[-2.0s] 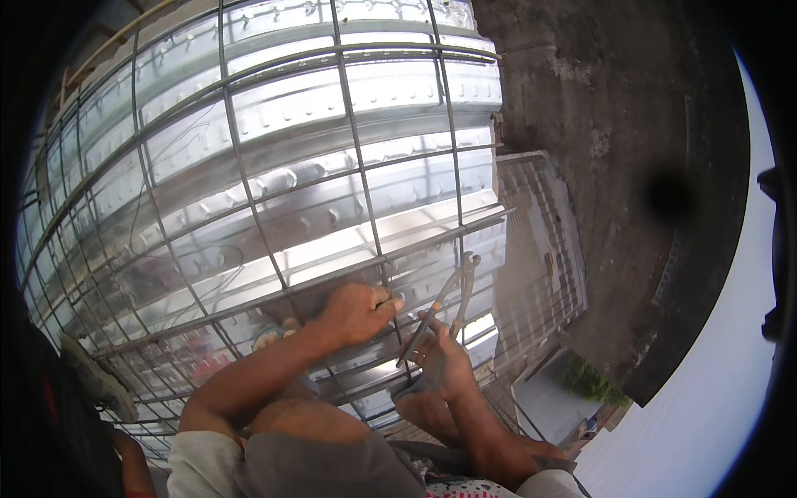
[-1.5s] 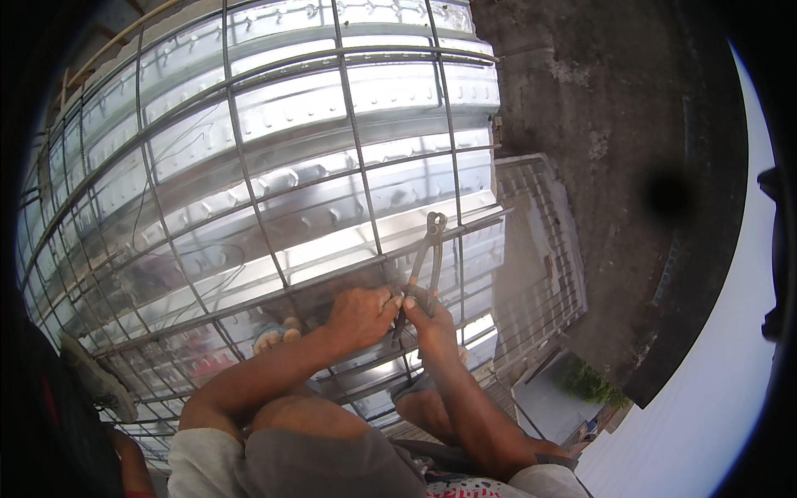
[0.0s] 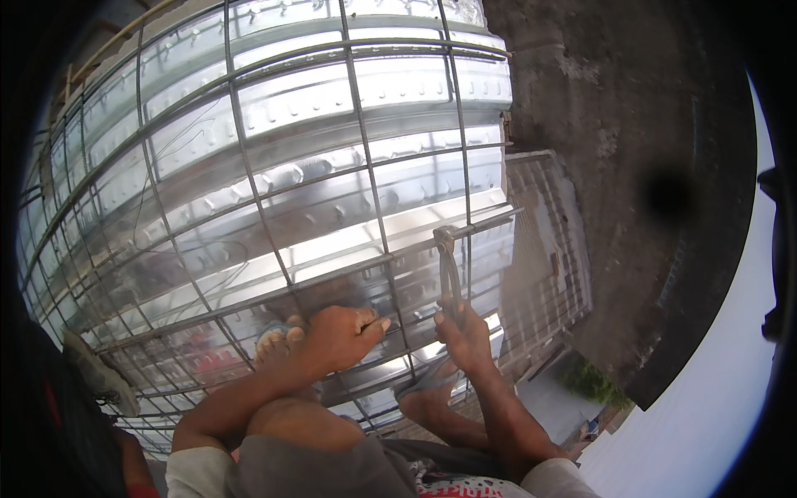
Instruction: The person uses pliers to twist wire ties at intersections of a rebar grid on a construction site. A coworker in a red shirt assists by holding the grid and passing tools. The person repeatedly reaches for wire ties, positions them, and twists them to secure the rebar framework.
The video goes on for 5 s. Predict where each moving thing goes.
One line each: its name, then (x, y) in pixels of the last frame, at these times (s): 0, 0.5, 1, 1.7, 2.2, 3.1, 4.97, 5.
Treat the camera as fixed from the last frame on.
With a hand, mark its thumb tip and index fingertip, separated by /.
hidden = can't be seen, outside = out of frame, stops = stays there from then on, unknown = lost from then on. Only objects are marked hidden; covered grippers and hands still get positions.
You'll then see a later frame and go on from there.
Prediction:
steel pliers with orange-marked handles: (450, 276) (423, 298) (392, 311) (362, 314) (413, 305) (398, 299) stops
thin tie wire: (370, 324) (372, 340) (373, 361) (372, 364) (370, 342) (426, 273) hidden hidden
left hand: (384, 329)/(370, 336) (381, 351)/(373, 345) (382, 373)/(376, 367) (376, 380)/(372, 375) (375, 349)/(378, 345) (250, 188)/(242, 190) (258, 187)/(256, 214) (260, 191)/(257, 214)
right hand: (437, 315)/(438, 302) (432, 328)/(441, 319) (410, 339)/(415, 324) (396, 332)/(398, 320) (412, 335)/(420, 300) (437, 278)/(439, 281) (656, 260)/(654, 260) (644, 233)/(643, 233)

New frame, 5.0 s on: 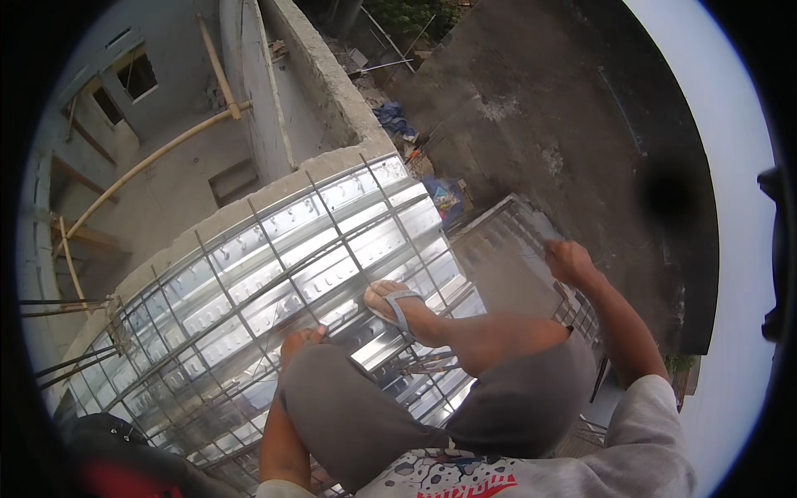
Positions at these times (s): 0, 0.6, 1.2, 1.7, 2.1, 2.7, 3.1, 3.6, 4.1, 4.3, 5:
thin tie wire: hidden hidden hidden (410, 208) (411, 216) (408, 221) (396, 224) (390, 211) (402, 217) (403, 230) (420, 224)
left hand: (323, 330)/(322, 344) (288, 251)/(284, 260) (375, 230)/(368, 214) (365, 203)/(356, 203) (376, 207)/(371, 209) (380, 212)/(379, 208) (391, 225)/(382, 204) (394, 220)/(387, 206) (393, 216)/(396, 210) (391, 219)/(398, 214) (394, 216)/(382, 202)
right hand: (548, 256)/(550, 255) (440, 235)/(443, 237) (442, 219)/(442, 220) (422, 213)/(423, 215) (415, 220)/(420, 224) (411, 224)/(410, 230) (403, 223)/(400, 230) (394, 226)/(393, 222) (412, 234)/(415, 237) (409, 234)/(412, 244) (464, 376)/(465, 370)

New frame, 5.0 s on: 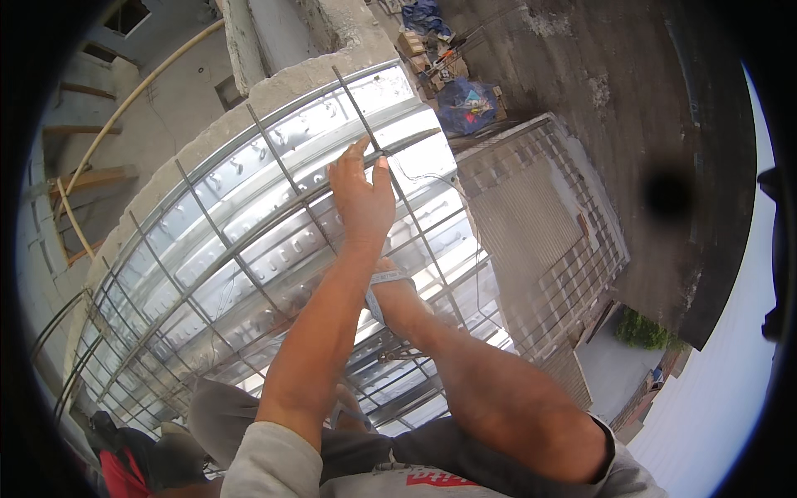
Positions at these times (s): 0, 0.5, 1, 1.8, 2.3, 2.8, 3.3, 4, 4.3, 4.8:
steel pliers with orange-marked handles: (401, 354) (422, 284) (452, 175) (426, 174) (424, 184) (433, 179) (416, 185) (416, 177) stops
left hand: (382, 163)/(365, 140) (407, 162)/(421, 161) (404, 174)/(410, 166) (412, 173)/(420, 167) (414, 172)/(423, 168) (412, 174)/(420, 176) (410, 177)/(419, 172) (420, 175)/(431, 174) (422, 177)/(434, 180) (420, 178)/(432, 182)
right hand: (454, 362)/(458, 352) (499, 357)/(500, 346) (500, 209)/(496, 184) (499, 202)/(475, 157) (482, 204)/(465, 181) (461, 202)/(455, 187) (440, 213)/(434, 197) (488, 205)/(475, 178) (491, 210)/(483, 168) (483, 202)/(476, 171)

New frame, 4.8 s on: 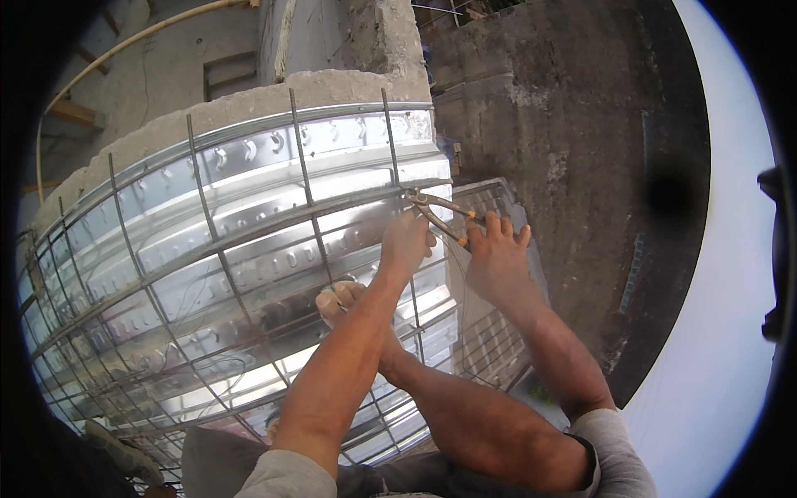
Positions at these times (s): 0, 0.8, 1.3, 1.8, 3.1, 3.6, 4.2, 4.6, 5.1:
steel pliers with orange-marked handles: (450, 219) (441, 234) (435, 243) (452, 238) (448, 232) (452, 242) (446, 234) (440, 245) (446, 235)
thin tie wire: (416, 212) (431, 222) hidden hidden hidden hidden hidden hidden hidden
left hand: (422, 220)/(431, 226) (432, 203)/(439, 190) (438, 213)/(428, 202) (426, 201)/(442, 206) (434, 190)/(449, 215) (441, 202)/(459, 199) (440, 192)/(447, 219) (434, 199)/(448, 219) (444, 197)/(451, 218)
right hand: (477, 255)/(475, 226) (475, 224)/(441, 260) (446, 315)/(458, 285) (472, 274)/(469, 297) (479, 276)/(484, 260) (457, 285)/(464, 292) (468, 273)/(479, 269) (439, 292)/(454, 300) (460, 270)/(477, 274)

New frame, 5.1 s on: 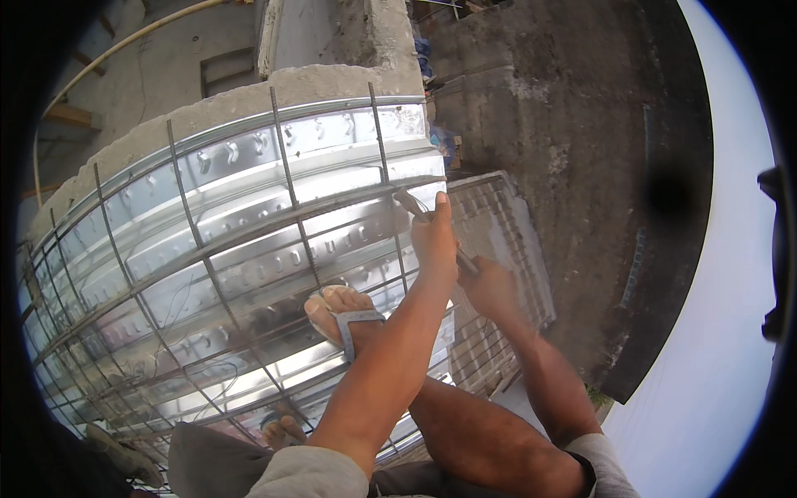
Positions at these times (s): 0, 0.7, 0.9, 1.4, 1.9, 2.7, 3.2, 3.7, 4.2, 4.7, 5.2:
steel pliers with orange-marked handles: (441, 235) (428, 248) (395, 275) (369, 265) (362, 259) hidden hidden hidden (366, 277) stops
thin tie wire: hidden hidden (363, 254) (306, 268) (259, 224) (308, 212) (303, 229) (313, 220) (312, 219) (308, 199) (315, 223)
left hand: (437, 196)/(445, 217) (411, 227)/(417, 229) (367, 251)/(376, 251) (312, 255)/(318, 252) (267, 220)/(261, 211) (284, 198)/(271, 188) (282, 200)/(270, 193) (296, 199)/(297, 188) (309, 224)/(296, 200) (306, 216)/(302, 209) (305, 217)/(301, 208)
right hand: (455, 272)/(473, 275) (431, 289)/(435, 290) (405, 303)/(400, 298) (380, 272)/(393, 236) (361, 250)/(358, 241) (327, 233)/(334, 230) (324, 231)/(332, 232) (323, 233)/(330, 236) (334, 229)/(336, 232) (331, 205)/(334, 196) (350, 300)/(343, 314)

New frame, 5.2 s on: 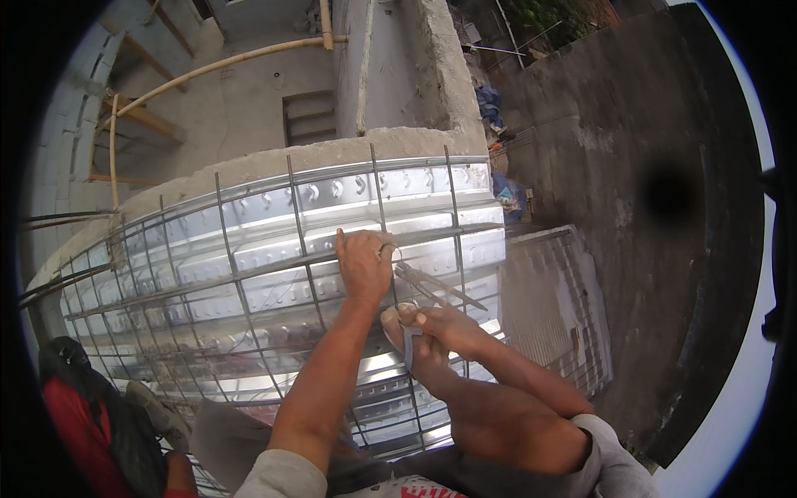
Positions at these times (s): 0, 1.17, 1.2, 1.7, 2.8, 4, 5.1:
steel pliers with orange-marked handles: (436, 288) (454, 263) (448, 262) (434, 261) (425, 297) (438, 294) (434, 294)
left hand: (390, 247)/(387, 240) (404, 268)/(405, 265) (404, 268)/(404, 265) (404, 267)/(406, 264) (409, 259)/(426, 250) (425, 255)/(429, 275) (417, 252)/(428, 276)
right hand: (419, 314)/(411, 326) (451, 289)/(455, 281) (452, 288)/(458, 278) (459, 283)/(453, 248) (426, 295)/(424, 319) (465, 321)/(459, 322) (440, 335)/(456, 328)

